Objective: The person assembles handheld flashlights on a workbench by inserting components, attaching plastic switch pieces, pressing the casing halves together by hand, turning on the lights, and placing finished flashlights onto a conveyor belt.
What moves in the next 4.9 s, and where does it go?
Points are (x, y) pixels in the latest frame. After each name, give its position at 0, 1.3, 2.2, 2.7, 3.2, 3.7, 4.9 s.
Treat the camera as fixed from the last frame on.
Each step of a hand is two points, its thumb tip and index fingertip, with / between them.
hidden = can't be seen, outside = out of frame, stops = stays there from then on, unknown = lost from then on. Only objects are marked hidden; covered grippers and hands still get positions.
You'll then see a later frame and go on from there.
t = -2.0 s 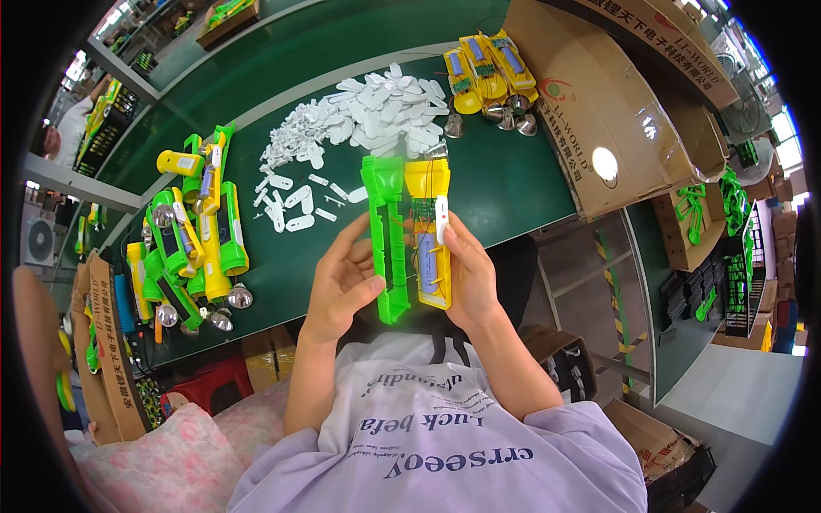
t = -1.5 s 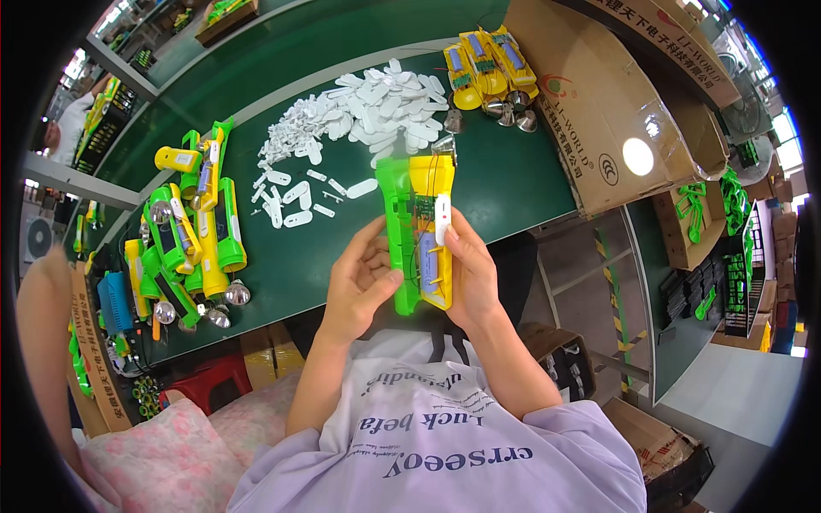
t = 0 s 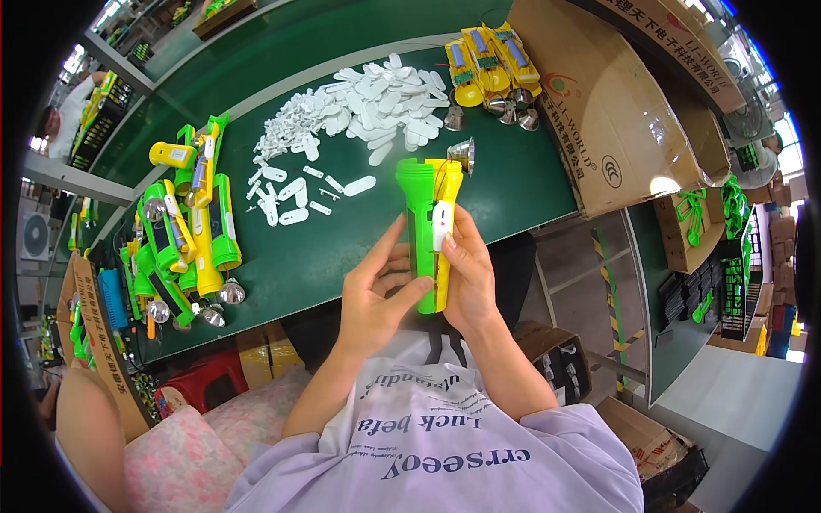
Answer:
green flashlight casing half with solar panel: (419, 236) (468, 253) (477, 251) (468, 258) (457, 261) (452, 265) (439, 258)
yellow flashlight casing half with battery and reflector: (446, 236) (454, 250) (463, 245) (451, 254) (438, 261) (432, 259) (422, 254)
white oval plastic cover: (359, 185) (359, 185) (375, 220) (415, 228) (443, 248) hidden hidden
left hand: (428, 282)/(401, 218) (419, 240)/(441, 218) (368, 210)/(360, 208) (407, 249)/(409, 223) (438, 260)/(437, 239) (439, 249)/(436, 240) (459, 247)/(434, 240)
right hand: (444, 236)/(435, 201) (446, 266)/(455, 240) (455, 265)/(462, 242) (442, 279)/(452, 245) (434, 288)/(438, 242) (426, 290)/(432, 250) (414, 294)/(438, 265)

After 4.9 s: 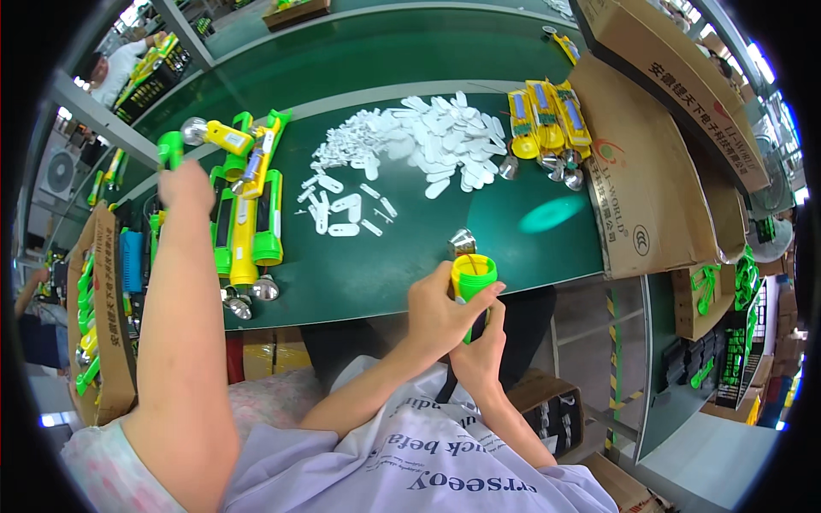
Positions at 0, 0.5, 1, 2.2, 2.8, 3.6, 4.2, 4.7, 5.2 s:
green flashlight casing half with solar panel: (475, 295) (512, 295) (511, 303) (500, 325) (489, 328) (498, 328) (477, 295) (345, 36) (386, 35)
yellow flashlight casing half with battery and reflector: (459, 289) (489, 308) (489, 310) (482, 323) (471, 325) (479, 325) (475, 312) (357, 37) (402, 43)
white oval plastic cover: hidden (505, 296) (505, 299) (497, 316) (484, 319) (491, 318) hidden hidden hidden
left hand: (496, 289)/(473, 278) (341, 158)/(342, 153) (355, 154)/(349, 151) (469, 312)/(472, 303) (458, 304)/(441, 309) (466, 300)/(447, 301) (450, 323)/(460, 275) (360, 43)/(367, 56) (383, 70)/(378, 56)
right hand: (444, 325)/(471, 301) (480, 316)/(470, 300) (480, 320)/(470, 303) (477, 351)/(456, 328) (453, 355)/(451, 335) (461, 350)/(464, 334) (488, 311)/(498, 268) (365, 374)/(353, 369) (352, 342)/(353, 336)

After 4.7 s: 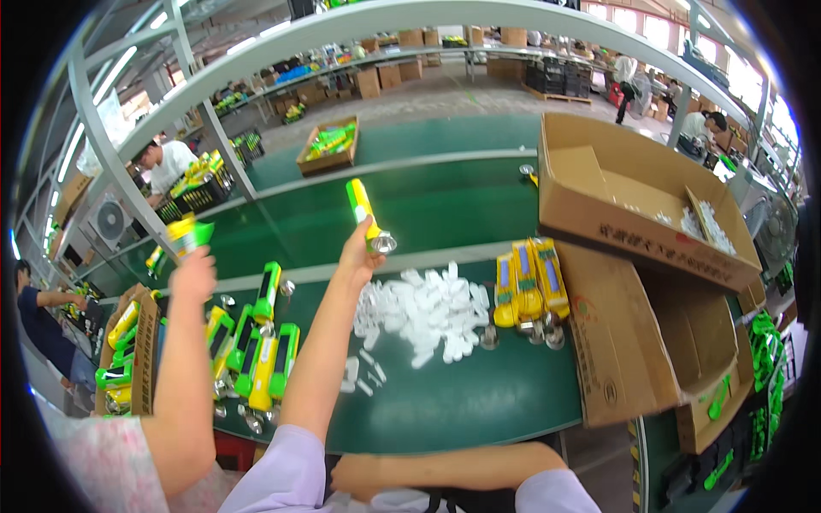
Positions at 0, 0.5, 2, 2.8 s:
green flashlight casing half with solar panel: (355, 209) (382, 219) (434, 237) (400, 213)
yellow flashlight casing half with battery and reflector: (366, 210) (396, 226) (430, 221) (408, 222)
left hand: (368, 217)/(375, 227) (376, 258)/(377, 237) (403, 280)/(401, 230) (387, 244)/(374, 223)
right hand: (358, 495)/(348, 488) (336, 469)/(339, 465) (489, 215)/(485, 200) (465, 225)/(478, 207)

